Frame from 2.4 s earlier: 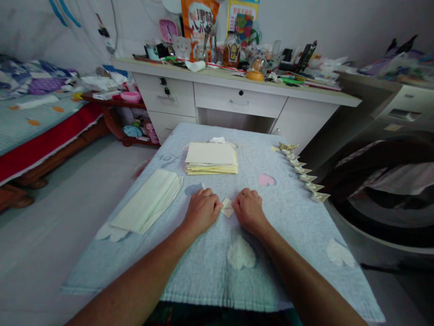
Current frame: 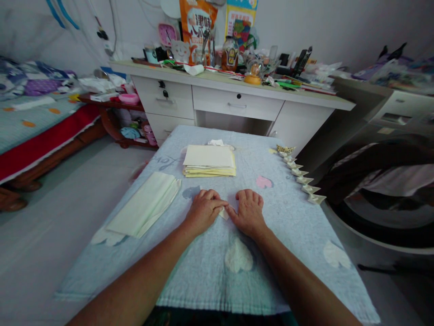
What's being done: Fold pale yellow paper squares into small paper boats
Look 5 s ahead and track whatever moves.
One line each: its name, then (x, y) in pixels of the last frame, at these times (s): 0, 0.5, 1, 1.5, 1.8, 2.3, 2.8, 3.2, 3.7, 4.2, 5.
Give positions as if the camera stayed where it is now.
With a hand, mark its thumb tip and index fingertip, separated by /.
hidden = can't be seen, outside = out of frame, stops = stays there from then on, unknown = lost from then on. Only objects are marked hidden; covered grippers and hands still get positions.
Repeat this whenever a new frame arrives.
left hand: (221, 208)/(229, 205) (221, 205)/(217, 207) (221, 208)/(217, 208) (220, 208)/(218, 208) (220, 208)/(218, 208) (220, 209)/(218, 208) (221, 209)/(222, 206) (227, 209)/(228, 209) (225, 206)/(226, 203) stops
right hand: (227, 205)/(236, 199) (227, 206)/(236, 199) (227, 207)/(235, 195) (224, 206)/(234, 191) (227, 206)/(235, 190) (234, 207)/(233, 187) (230, 210)/(231, 205) (228, 208)/(231, 207) (229, 205)/(231, 212) (227, 208)/(230, 213) (231, 206)/(232, 207)

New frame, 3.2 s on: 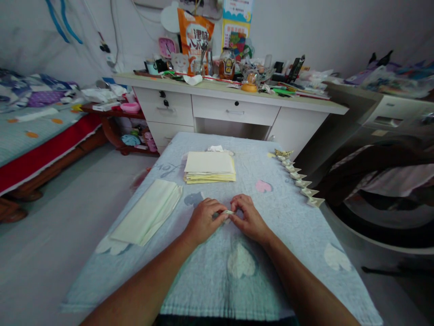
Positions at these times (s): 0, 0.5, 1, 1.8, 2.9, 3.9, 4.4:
left hand: (228, 215)/(229, 215) (226, 212)/(227, 209) (227, 209)/(224, 212) (225, 213)/(225, 211) (226, 210)/(225, 204) (227, 216)/(225, 214) (226, 212)/(222, 213)

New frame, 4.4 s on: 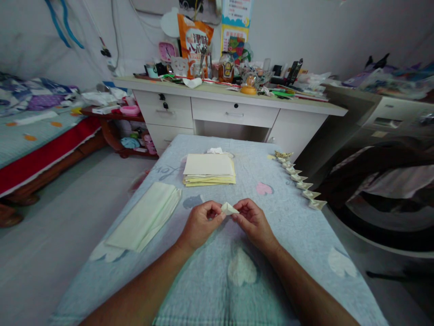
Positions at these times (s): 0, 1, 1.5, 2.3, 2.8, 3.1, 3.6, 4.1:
small folded pale yellow paper: (229, 209) (230, 213) (232, 212) (226, 214) (227, 216) (226, 219) (226, 221) (223, 221)
left hand: (226, 215)/(222, 217) (222, 203)/(228, 210) (228, 215)/(226, 226) (230, 216)/(226, 218) (230, 217)/(225, 222) (227, 214)/(227, 219) (228, 214)/(228, 219) (225, 212)/(221, 217)
right hand: (233, 215)/(236, 212) (234, 212)/(237, 220) (234, 212)/(238, 221) (232, 216)/(236, 226) (230, 219)/(234, 229) stops

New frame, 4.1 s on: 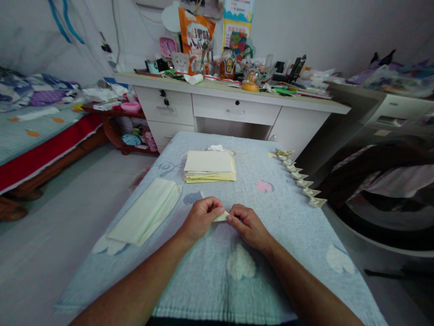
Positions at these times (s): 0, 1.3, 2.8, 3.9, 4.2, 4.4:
small folded pale yellow paper: (222, 216) (229, 206) (225, 207) (228, 211) stops
left hand: (225, 208)/(221, 213) (228, 213)/(226, 204) (229, 212)/(226, 201) (232, 217)/(229, 217) (233, 217)/(228, 219) (233, 218)/(228, 221)
right hand: (227, 216)/(233, 227) (230, 211)/(233, 208) (233, 214)/(226, 210) (230, 212)/(233, 216) stops

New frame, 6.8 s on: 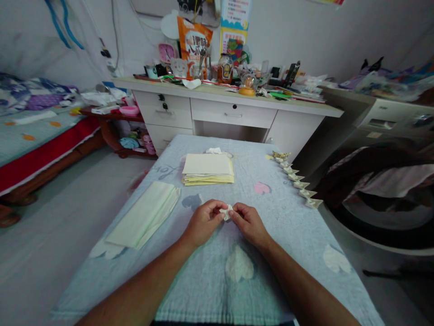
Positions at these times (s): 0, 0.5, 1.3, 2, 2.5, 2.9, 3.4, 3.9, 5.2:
left hand: (227, 214)/(228, 209) (223, 216)/(229, 213) (223, 223)/(227, 220) (226, 220)/(226, 221) (222, 220)/(221, 222) (223, 219)/(223, 222) (221, 218)/(222, 221) (218, 217)/(219, 220) (219, 215)/(219, 218)
right hand: (229, 211)/(231, 220) (231, 215)/(230, 215) (228, 220)/(226, 219) (227, 218)/(226, 220) (226, 218)/(227, 219) (225, 219)/(223, 217) (224, 219)/(222, 218) (224, 218)/(223, 220) (226, 217)/(225, 215)

